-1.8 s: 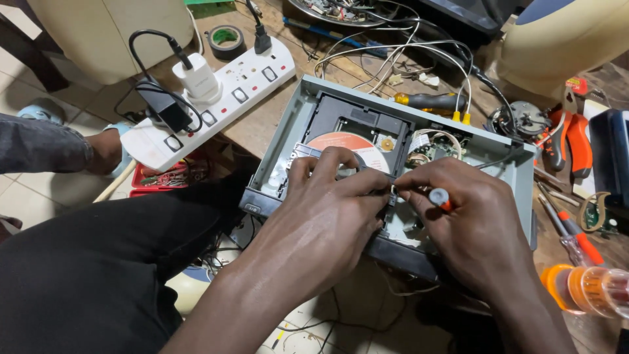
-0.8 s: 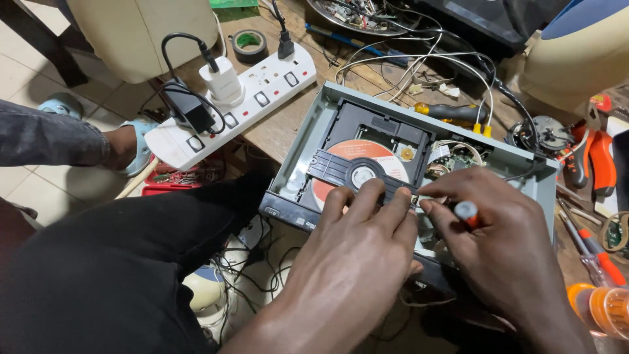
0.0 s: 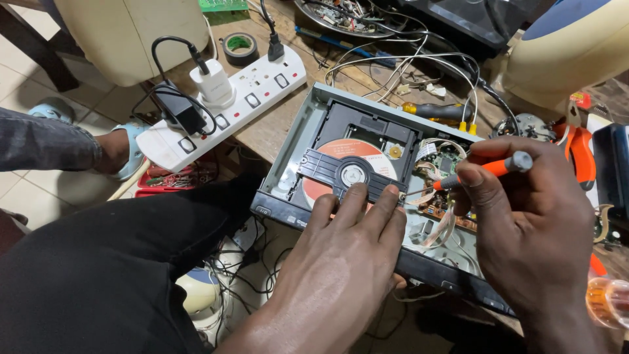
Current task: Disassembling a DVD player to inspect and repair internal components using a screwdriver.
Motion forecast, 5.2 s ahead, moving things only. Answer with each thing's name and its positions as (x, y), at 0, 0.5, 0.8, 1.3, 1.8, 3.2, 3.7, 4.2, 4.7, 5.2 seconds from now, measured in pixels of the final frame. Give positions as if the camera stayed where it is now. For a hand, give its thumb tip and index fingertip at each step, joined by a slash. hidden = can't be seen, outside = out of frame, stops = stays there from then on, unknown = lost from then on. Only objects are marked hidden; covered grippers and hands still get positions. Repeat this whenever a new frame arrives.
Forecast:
orange and grey screwdriver: (470, 176) (466, 177) (462, 177) (461, 185) (442, 183) (444, 181) (443, 175) (554, 177) (557, 297) (576, 290)
left hand: (393, 278)/(391, 212) (394, 275)/(391, 211) (397, 274)/(391, 215) (383, 257)/(390, 214) (385, 257)/(390, 214) (386, 258)/(389, 209) (384, 257)/(388, 212) (322, 265)/(332, 230) (262, 188)/(260, 167) (279, 127)/(292, 92)
right hand: (464, 171)/(482, 154) (461, 174)/(478, 155) (440, 182)/(476, 134) (435, 178)/(474, 191) (431, 199)/(431, 171) (430, 200)/(436, 188) (424, 187)/(436, 187) (539, 179)/(548, 162) (556, 297)/(549, 281) (574, 296)/(563, 278)

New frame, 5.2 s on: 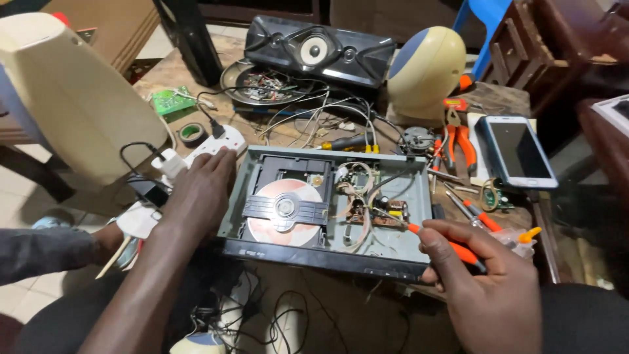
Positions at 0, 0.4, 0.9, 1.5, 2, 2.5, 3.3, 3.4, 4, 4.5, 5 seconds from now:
orange and grey screwdriver: (432, 238) (431, 238) (455, 241) (438, 243) (443, 240) (443, 244) (441, 247) (440, 247) (437, 248) stops
left hand: (225, 179)/(232, 151) (213, 187)/(224, 163) (218, 231)/(214, 222) (239, 241)/(216, 222) (246, 269)/(218, 217) (248, 270)/(207, 216) (247, 271)/(210, 223) stops
right hand: (428, 242)/(427, 233) (424, 249)/(429, 232) (458, 243)/(462, 232) (429, 253)/(434, 229) (432, 248)/(437, 233) (431, 255)/(437, 237) (427, 259)/(435, 239) (427, 260)/(436, 239) (426, 262)/(435, 241) stops

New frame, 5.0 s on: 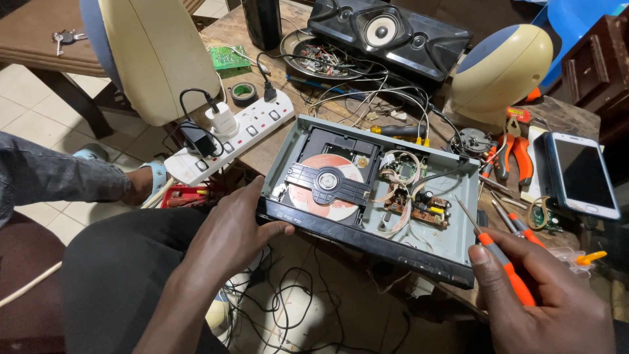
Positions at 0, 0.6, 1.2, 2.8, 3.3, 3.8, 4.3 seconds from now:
left hand: (290, 235)/(261, 185) (290, 234)/(259, 185) (291, 235)/(259, 184) (285, 226)/(253, 187) (278, 222)/(247, 189) (283, 232)/(242, 178) (286, 228)/(243, 178)

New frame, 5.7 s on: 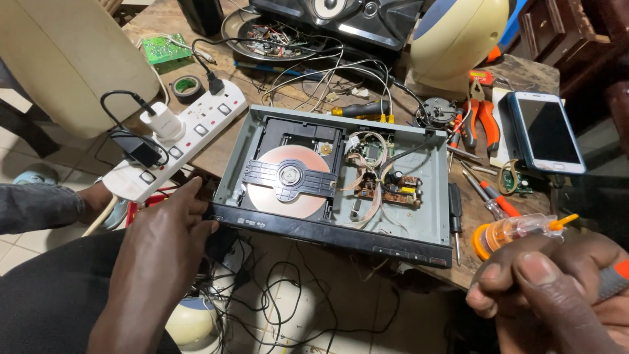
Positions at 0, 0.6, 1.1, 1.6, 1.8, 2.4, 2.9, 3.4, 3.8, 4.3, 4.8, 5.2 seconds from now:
orange and grey screwdriver: (611, 280) (611, 280) (609, 282) (606, 284) (606, 283) (604, 284) (601, 284) (599, 284) (598, 286) (592, 282) (579, 276) (581, 279)
left hand: (207, 231)/(195, 187) (199, 227)/(189, 192) (199, 228)/(193, 195) (200, 227)/(194, 194) (199, 227)/(194, 194) (200, 225)/(195, 194) (201, 225)/(196, 193) (204, 240)/(234, 180) (207, 240)/(243, 182) stops
right hand: (539, 263)/(557, 283) (536, 263)/(561, 289) (531, 260)/(558, 296) (530, 261)/(558, 299) (530, 259)/(556, 297) (530, 260)/(552, 299) (531, 260)/(543, 284) (533, 259)/(540, 278) (532, 259)/(534, 273) (521, 262)/(545, 293) (512, 260)/(519, 286) (514, 259)/(511, 284)

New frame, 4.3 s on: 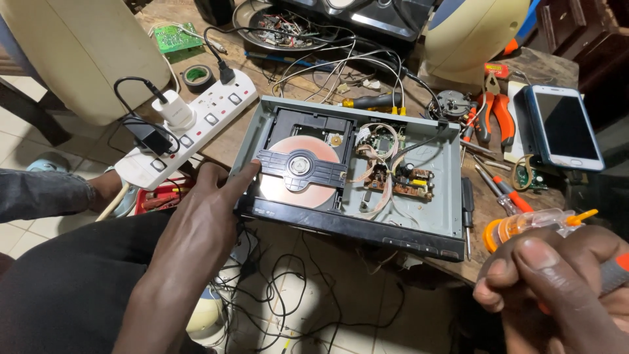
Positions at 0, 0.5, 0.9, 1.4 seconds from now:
orange and grey screwdriver: (613, 274) (600, 268) (601, 271) (605, 267)
left hand: (219, 216)/(255, 166) (220, 216)/(255, 166) (215, 218)/(255, 165) (232, 228)/(248, 168)
right hand: (538, 253)/(562, 285) (529, 251)/(535, 277) (530, 250)/(527, 276) (521, 251)/(554, 294)

